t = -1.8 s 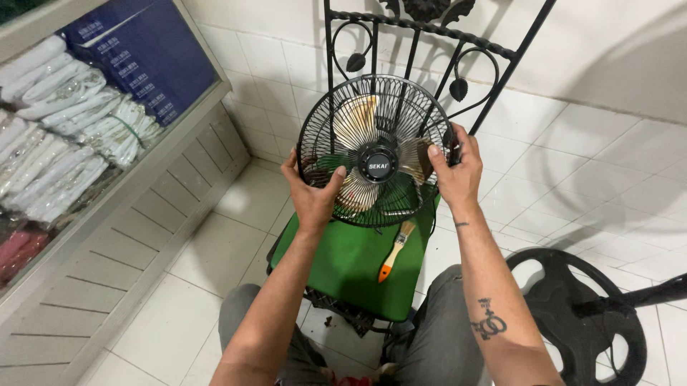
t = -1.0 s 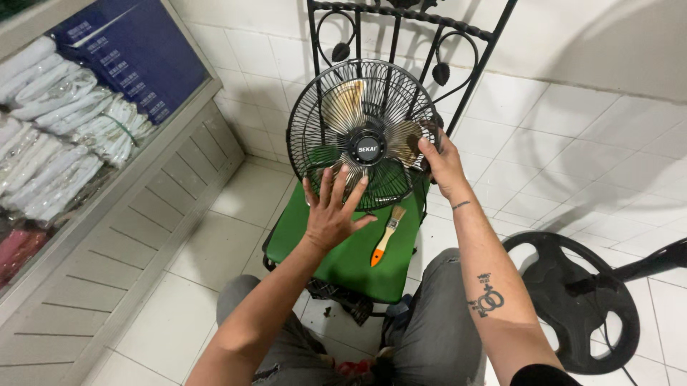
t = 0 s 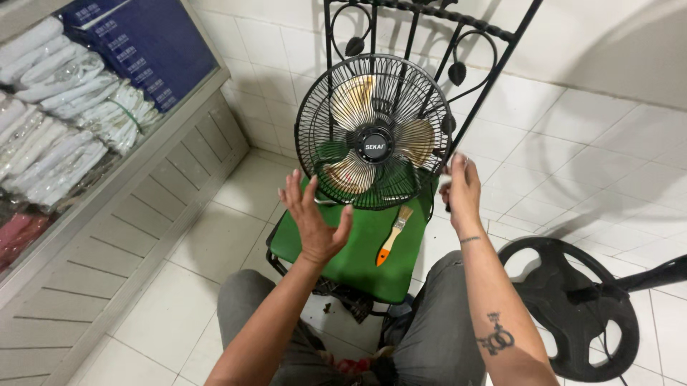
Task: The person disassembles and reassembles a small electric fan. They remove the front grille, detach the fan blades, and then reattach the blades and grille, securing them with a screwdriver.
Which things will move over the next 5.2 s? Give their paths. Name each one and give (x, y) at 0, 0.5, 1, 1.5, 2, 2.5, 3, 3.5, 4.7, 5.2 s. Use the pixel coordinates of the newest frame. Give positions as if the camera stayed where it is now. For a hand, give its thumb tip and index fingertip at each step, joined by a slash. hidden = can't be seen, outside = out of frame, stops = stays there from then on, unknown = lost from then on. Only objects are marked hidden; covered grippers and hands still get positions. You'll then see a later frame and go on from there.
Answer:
paintbrush with orange-tipped handle: (394, 235) (394, 235) (392, 237) (408, 233) (413, 203) (411, 148) (359, 200) (347, 103) (404, 131) (416, 159)
black-handled screwdriver: hidden (372, 251) (341, 235) (334, 234) (308, 222) (305, 207) (298, 194) (296, 188) stops
left hand: (349, 205)/(314, 178) (370, 249)/(371, 248) (328, 216)/(331, 225) (338, 219)/(337, 211) (307, 201)/(307, 197) (307, 187)/(302, 179) (301, 173)/(297, 163) (305, 169)/(302, 162) (320, 171)/(299, 158) (313, 170)/(305, 165)
right hand: (459, 159)/(451, 159) (376, 265)/(373, 238) (378, 251)/(393, 228) (419, 244)/(416, 234) (427, 205)/(426, 196) (413, 170)/(414, 161) (373, 190)/(368, 181) (358, 114)/(363, 99) (414, 104)/(413, 118) (430, 151)/(429, 152)

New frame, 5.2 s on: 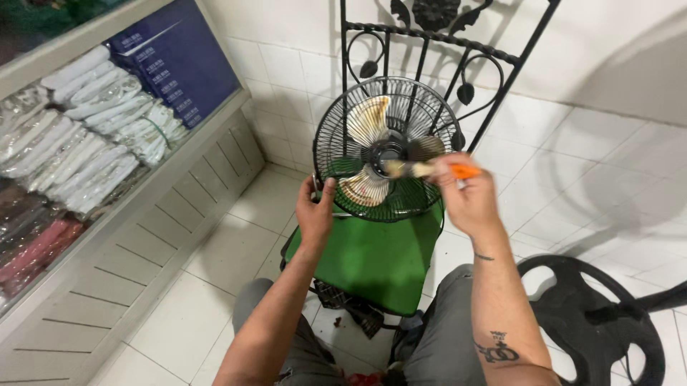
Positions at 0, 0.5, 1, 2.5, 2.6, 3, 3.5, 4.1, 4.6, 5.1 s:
paintbrush with orange-tipped handle: (429, 169) (429, 203) (469, 162) (390, 171) (379, 187) (378, 207) (399, 223) (462, 187) (516, 165) (487, 149)
black-handled screwdriver: (318, 195) (320, 194) (326, 196) (323, 204) (322, 204) (320, 205) (314, 205) (315, 203) (318, 198) (327, 211)
left hand: (331, 181)/(323, 176) (343, 187)/(318, 176) (350, 190)/(324, 180) (331, 195)/(327, 183) (331, 194)/(329, 182) (329, 194)/(326, 181) (322, 190)/(317, 178) (323, 188)/(317, 176) (339, 188)/(315, 172) (355, 191)/(334, 170)
right hand: (443, 162)/(442, 164) (431, 189)/(429, 190) (467, 168)/(462, 163) (383, 198)/(385, 173) (373, 213)/(372, 187) (377, 221)/(370, 200) (411, 233)/(402, 213) (482, 186)/(475, 181) (532, 169)/(526, 167) (492, 162)/(490, 151)

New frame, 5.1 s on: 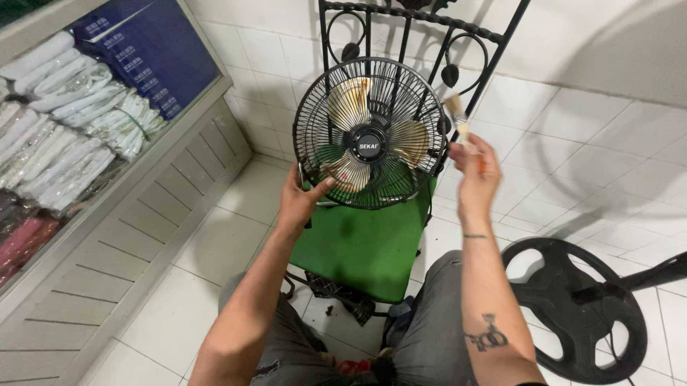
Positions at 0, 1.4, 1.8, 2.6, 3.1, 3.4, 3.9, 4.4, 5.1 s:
paintbrush with orange-tipped handle: (465, 133) hidden (452, 167) (368, 203) stops
black-handled screwdriver: (304, 200) (310, 192) (300, 202) (352, 207) (356, 209) (349, 211) stops
left hand: (332, 179)/(311, 158) (341, 175)/(319, 136) (312, 182)/(306, 168) (342, 210)/(329, 194) (332, 213)/(330, 195) (316, 185)/(308, 172) (330, 101)/(316, 89) (337, 134)/(303, 109) (298, 113)/(294, 118)
right hand: (471, 146)/(469, 135) (457, 142)/(450, 130) (461, 184)/(461, 177) (377, 220)/(384, 206) (376, 221)/(380, 209) (390, 213)/(397, 209) (429, 113)/(439, 107) (441, 103)/(433, 102) (438, 80)/(430, 89)

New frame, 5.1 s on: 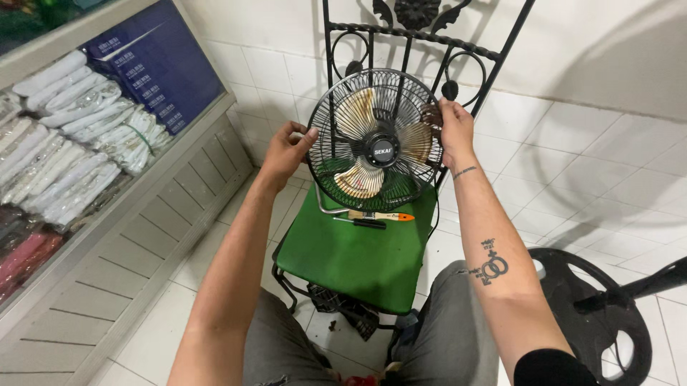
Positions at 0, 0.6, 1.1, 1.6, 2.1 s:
left hand: (314, 129)/(310, 134) (314, 132)/(304, 130) (346, 153)/(308, 140) (353, 162)/(308, 143) (352, 159)/(309, 140)
right hand: (444, 98)/(436, 107) (450, 109)/(450, 109) (422, 124)/(439, 108) (424, 135)/(447, 110) (424, 132)/(445, 112)

